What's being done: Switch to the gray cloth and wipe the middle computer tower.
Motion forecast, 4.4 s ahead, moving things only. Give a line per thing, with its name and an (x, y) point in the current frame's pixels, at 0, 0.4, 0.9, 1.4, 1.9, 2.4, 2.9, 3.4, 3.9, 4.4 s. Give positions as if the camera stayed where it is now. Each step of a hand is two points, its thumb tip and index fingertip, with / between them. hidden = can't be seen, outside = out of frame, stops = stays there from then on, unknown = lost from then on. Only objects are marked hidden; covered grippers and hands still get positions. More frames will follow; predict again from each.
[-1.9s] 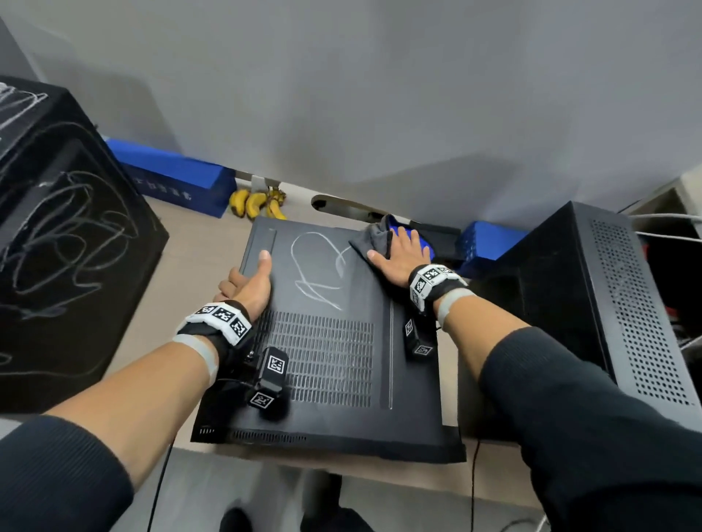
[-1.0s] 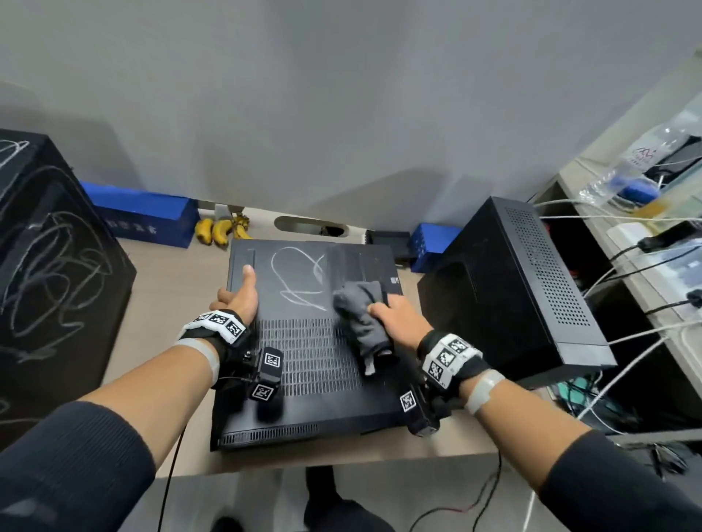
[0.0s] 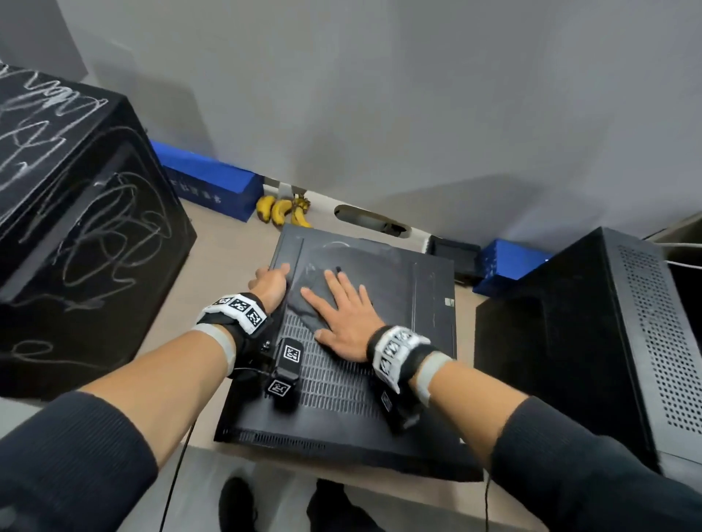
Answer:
gray and blue two-sided cloth: (315, 294) (385, 252) (341, 270) (281, 303) (294, 228) (377, 240) (333, 245) (405, 277) (411, 271) (350, 245)
left hand: (292, 258)/(273, 275) (286, 280)/(264, 274) unknown
right hand: (316, 332)/(306, 289) (375, 274)/(383, 241) (344, 299)/(337, 263) (288, 345)/(276, 300) (294, 241)/(297, 217) (376, 256)/(386, 240) (320, 275)/(335, 240) (397, 303)/(410, 270) (411, 289)/(416, 265) (355, 268)/(354, 236)

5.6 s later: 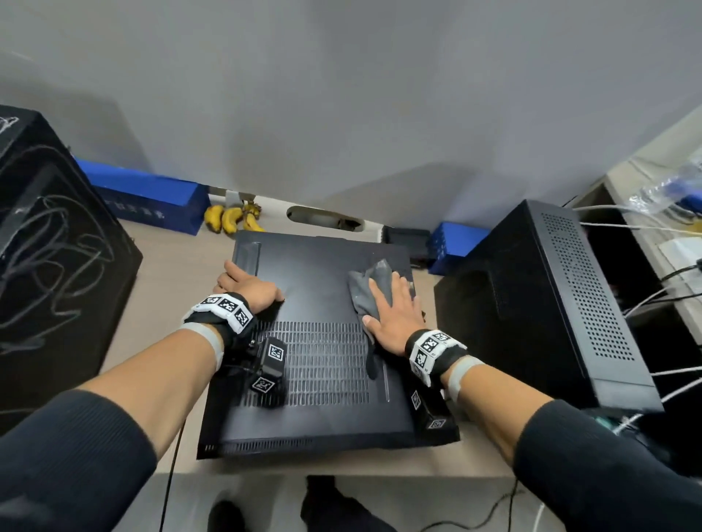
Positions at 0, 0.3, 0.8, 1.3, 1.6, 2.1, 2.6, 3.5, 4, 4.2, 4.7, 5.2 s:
gray and blue two-sided cloth: (371, 290) (256, 298) (255, 307) (257, 244) (251, 317) (342, 398) (428, 412) (226, 388) (241, 292) (248, 266) (347, 334) (388, 315)
left hand: (280, 294)/(220, 264) (262, 298)/(227, 275) (310, 337)/(245, 290) (292, 264)/(261, 237) (273, 341)/(253, 302) (372, 437)/(351, 383) (430, 452)/(438, 403) (239, 417)/(205, 374) (255, 311)/(220, 279) (264, 286)/(233, 253) (365, 367)/(356, 320) (401, 345)/(397, 304)
right hand: (364, 315)/(372, 278) (250, 338)/(252, 297) (385, 282)/(414, 269) (385, 280)/(415, 276) (390, 289)/(417, 282) (435, 369)/(425, 365) (446, 362)/(423, 373) (426, 374)/(432, 379) (430, 377)/(432, 382) (429, 376)/(431, 382) (440, 370)/(437, 376) (442, 362)/(424, 373)

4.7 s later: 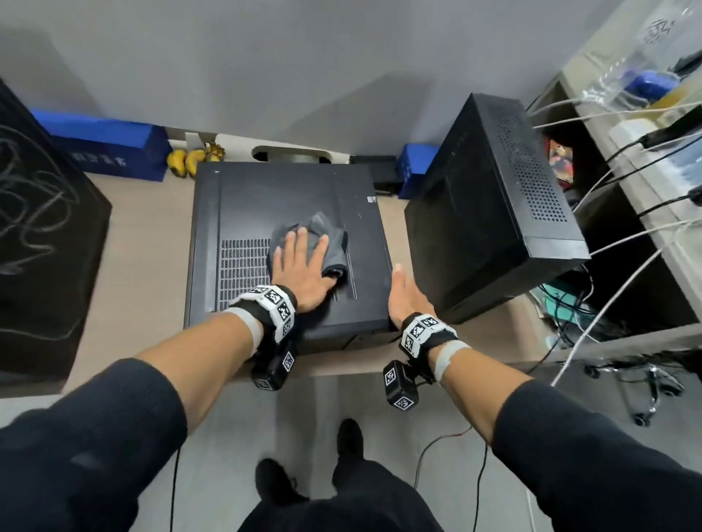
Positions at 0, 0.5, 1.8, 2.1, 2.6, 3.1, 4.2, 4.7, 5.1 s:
gray and blue two-sided cloth: (313, 246) (353, 227) (392, 285) (384, 296) (298, 309) (287, 337) (295, 338) (163, 353) (169, 315)
left hand: (333, 273)/(321, 233) (367, 254)/(360, 217) (400, 313)/(411, 288) (386, 325)/(404, 294) (309, 341)/(306, 310) (320, 353)/(294, 354) (305, 331)/(316, 321) (191, 337)/(186, 342) (185, 328)/(177, 332)
right hand: (401, 265)/(403, 277) (404, 261)/(394, 280) (424, 278)/(399, 290) (419, 293)/(400, 307) (426, 297)/(413, 312) (416, 306)/(396, 314) (411, 309)/(410, 321) (406, 305)/(398, 322) (406, 302)/(395, 314)

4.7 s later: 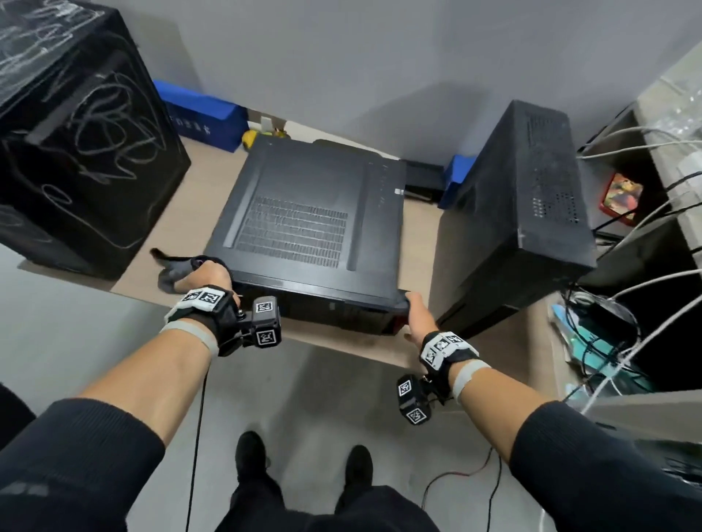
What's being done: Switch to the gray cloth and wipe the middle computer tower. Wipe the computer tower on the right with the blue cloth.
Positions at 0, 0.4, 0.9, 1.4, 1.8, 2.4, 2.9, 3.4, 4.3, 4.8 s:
gray and blue two-sided cloth: (184, 271) (205, 254) (166, 248) (276, 268) (336, 272) (318, 252) (299, 221) (249, 109) (436, 85) (393, 141)
black computer tower with vented side panel: (315, 227) (325, 229) (301, 199) (340, 178) (375, 170) (370, 163) (367, 165) (356, 163) (366, 165) (366, 165)
left hand: (208, 264)/(206, 272) (212, 267)/(208, 272) (191, 255)/(198, 252) (265, 258)/(270, 256) (312, 263)/(319, 268) (297, 240)/(302, 244) (291, 212)/(297, 220) (241, 94)/(259, 98) (365, 61)/(358, 71) (337, 106)/(347, 96)
right hand: (403, 289)/(392, 305) (406, 289)/(393, 299) (404, 222)/(398, 222) (358, 142)/(380, 175) (361, 140)/(382, 170) (329, 129)/(353, 143) (357, 157)/(379, 147) (339, 166)/(364, 142) (444, 75)/(439, 60) (385, 133)/(370, 111)

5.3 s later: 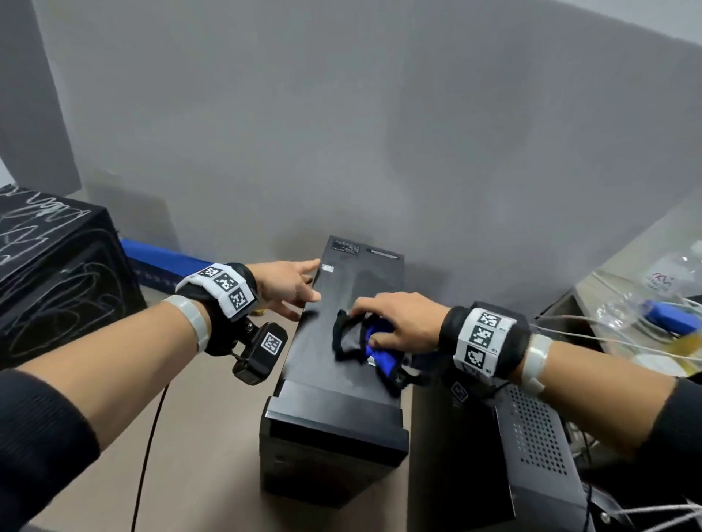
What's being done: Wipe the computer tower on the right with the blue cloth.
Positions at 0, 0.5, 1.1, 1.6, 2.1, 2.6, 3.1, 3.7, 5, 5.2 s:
gray and blue two-sided cloth: (372, 347) (341, 255) (382, 364) (399, 461) (399, 443) (509, 486) (603, 531) (545, 388) outside outside
left hand: (316, 302)/(321, 262) (305, 306)/(326, 275) (310, 297)/(311, 281) (367, 381)/(365, 380) (361, 349)/(357, 358) (439, 387)/(448, 388) (500, 403)/(504, 398) (505, 445)/(493, 397) (518, 447)/(506, 407) (513, 445)/(504, 405)
right hand: (371, 337)/(353, 312) (340, 251)/(334, 232) (393, 356)/(368, 342) (398, 449)/(393, 445) (406, 431)/(394, 409) (508, 489)/(513, 451) (595, 515)/(583, 491) (542, 383)/(538, 379) outside/(588, 506) (600, 507)/(589, 489)

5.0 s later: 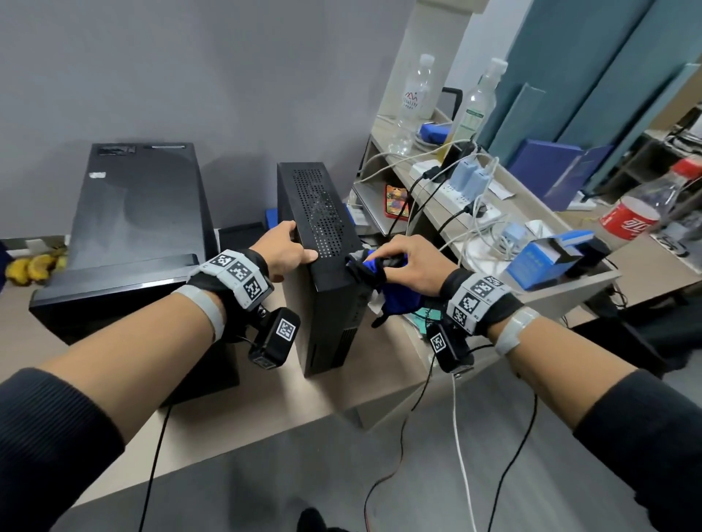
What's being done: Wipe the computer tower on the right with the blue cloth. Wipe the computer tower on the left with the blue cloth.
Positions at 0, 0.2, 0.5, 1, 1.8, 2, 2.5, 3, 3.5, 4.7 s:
gray and blue two-sided cloth: (387, 285) (384, 276) (373, 257) (315, 196) (304, 223) (322, 248) (320, 172) (370, 256) (314, 298) (29, 447)
left hand: (317, 250)/(307, 229) (316, 252)/(307, 230) (310, 252)/(299, 230) (302, 236)/(301, 217) (282, 241)/(295, 226) (277, 223)/(288, 218) (305, 248)/(300, 223) (307, 234)/(293, 219) (151, 231)/(156, 223) outside
right hand: (381, 274)/(367, 264) (375, 261)/(367, 254) (368, 247)/(354, 243) (317, 193)/(304, 190) (310, 227)/(294, 218) (325, 248)/(306, 244) (318, 165)/(322, 162) (366, 255)/(356, 247) (297, 294)/(290, 279) outside

